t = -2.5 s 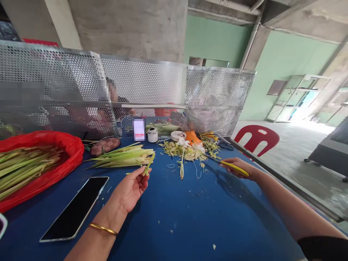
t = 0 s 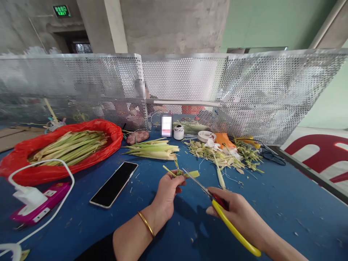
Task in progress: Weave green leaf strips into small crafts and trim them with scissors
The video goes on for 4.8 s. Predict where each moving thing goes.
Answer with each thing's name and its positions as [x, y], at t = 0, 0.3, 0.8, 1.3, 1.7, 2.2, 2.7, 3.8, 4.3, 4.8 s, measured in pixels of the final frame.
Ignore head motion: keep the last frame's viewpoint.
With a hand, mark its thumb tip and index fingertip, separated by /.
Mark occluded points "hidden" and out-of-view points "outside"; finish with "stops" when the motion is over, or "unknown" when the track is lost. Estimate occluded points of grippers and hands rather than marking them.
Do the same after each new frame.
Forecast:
scissors with red and yellow handles: [216, 202] [215, 201] [218, 198] [219, 199] [219, 201] [221, 192] [215, 199] [217, 196] stops
small woven green leaf craft: [180, 173] [179, 172] [179, 170] [182, 174] [189, 183] [187, 181] [188, 179] [203, 190] [204, 194] [203, 198]
left hand: [186, 176]/[182, 173] [186, 175]/[183, 173] [184, 170]/[184, 170] [188, 177]/[189, 174] [194, 189]/[196, 187] [195, 188]/[191, 183] [196, 187]/[195, 181] [209, 192]/[202, 195] [209, 197]/[206, 198] [208, 198]/[207, 199]
right hand: [207, 207]/[207, 203] [206, 208]/[206, 204] [208, 202]/[207, 193] [210, 207]/[207, 190] [209, 209]/[206, 202] [214, 194]/[213, 186] [217, 190]/[214, 185] [211, 188]/[211, 195] [210, 191]/[210, 197] [207, 193]/[208, 199]

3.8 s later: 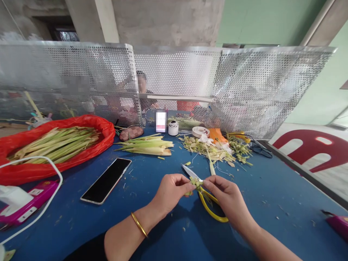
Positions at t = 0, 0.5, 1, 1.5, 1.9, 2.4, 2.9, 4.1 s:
small woven green leaf craft: [195, 183] [195, 186] [195, 190] [195, 194] [193, 197] [191, 192] [193, 182] [191, 181]
left hand: [200, 185]/[194, 188] [200, 189]/[198, 190] [200, 190]/[198, 192] [201, 191]/[196, 192] [200, 187]/[195, 191] [199, 185]/[191, 188] [195, 178]/[192, 179] [195, 183]/[188, 185]
right hand: [203, 181]/[202, 188] [201, 184]/[201, 190] [198, 186]/[200, 192] [198, 188]/[201, 195] [199, 189]/[199, 192] [194, 193]/[194, 193] [201, 181]/[204, 182] [198, 194]/[194, 196]

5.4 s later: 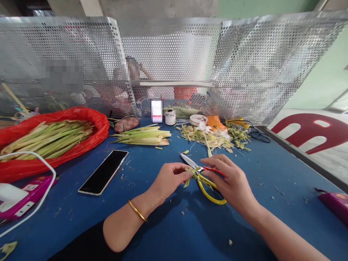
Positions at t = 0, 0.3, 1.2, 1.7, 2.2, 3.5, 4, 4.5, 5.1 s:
scissors with red and yellow handles: [203, 176] [203, 176] [203, 176] [203, 176] [203, 176] [203, 176] [203, 176] [200, 177] [265, 137]
small woven green leaf craft: [193, 173] [194, 177] [193, 173] [195, 178] [192, 177] [197, 158] hidden hidden hidden
left hand: [196, 173]/[195, 173] [195, 174]/[195, 175] [193, 169]/[190, 171] [198, 173]/[194, 174] [198, 176]/[193, 175] [186, 161]/[188, 167] [171, 155]/[173, 158] [156, 151]/[155, 150] [210, 143]/[209, 140]
right hand: [204, 171]/[201, 167] [199, 174]/[197, 179] [199, 173]/[197, 169] [199, 173]/[198, 179] [199, 169]/[200, 180] [197, 168]/[198, 175] [213, 144]/[217, 148] [213, 184]/[200, 164] [245, 146]/[246, 138]

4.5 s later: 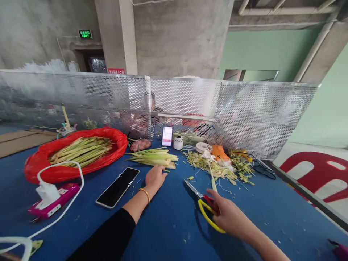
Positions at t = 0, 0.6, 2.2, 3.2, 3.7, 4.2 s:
scissors with red and yellow handles: [205, 203] [252, 172] [251, 173] [233, 181] [226, 190] [228, 191]
bundle of white string: [209, 156] [209, 156] [204, 173] [203, 173] [205, 163] [212, 164]
left hand: [165, 173]/[164, 171] [216, 172]/[214, 169] [197, 179]/[201, 183] [197, 162]/[200, 164] [202, 160]/[201, 162] [212, 169]/[212, 163]
right hand: [218, 215]/[206, 191] [245, 178]/[247, 171] [245, 178]/[246, 171] [234, 187]/[231, 176] [229, 188]/[228, 189] [212, 167]/[211, 171]

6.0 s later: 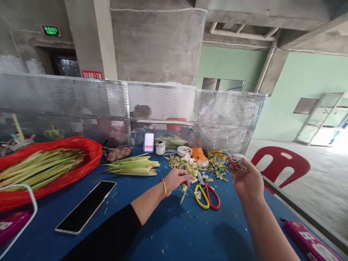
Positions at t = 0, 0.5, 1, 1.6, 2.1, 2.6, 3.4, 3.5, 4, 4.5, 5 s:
bundle of white string: [237, 162] [239, 162] [254, 165] [265, 168] [274, 169] [255, 174] [230, 181] stops
length of white string: hidden hidden hidden hidden hidden hidden [225, 188] [232, 191] [279, 199] [257, 208] [234, 218]
right hand: [241, 158]/[239, 157] [241, 159]/[238, 157] [257, 164]/[255, 158] [270, 166]/[269, 162] [279, 167]/[274, 165] unknown

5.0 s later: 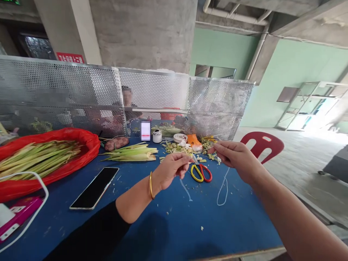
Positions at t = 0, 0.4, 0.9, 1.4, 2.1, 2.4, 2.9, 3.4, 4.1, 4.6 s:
scissors with red and yellow handles: [200, 170] [200, 170] [199, 168] [216, 229] [191, 219] [191, 214] [242, 208] [253, 219] [246, 222] [247, 227]
length of white string: [223, 181] [224, 193] [214, 208] [210, 207] [210, 204] [212, 202] [212, 202] [216, 199] [210, 199] [209, 201]
left hand: [192, 157]/[194, 164] [169, 176]/[169, 182] [164, 182]/[162, 189] [164, 178]/[163, 185] [163, 177]/[163, 185] [161, 174]/[161, 182] [167, 170]/[163, 181] [203, 200]/[202, 199] [200, 200]/[193, 189] [190, 186]/[187, 191]
right hand: [212, 144]/[209, 153] [215, 176]/[218, 181] [197, 167]/[199, 166] [225, 220]/[208, 224] [193, 198]/[176, 213] [190, 196]/[177, 207] [243, 198]/[223, 192] [255, 208]/[233, 202] [250, 210]/[228, 206] [251, 212]/[227, 210]

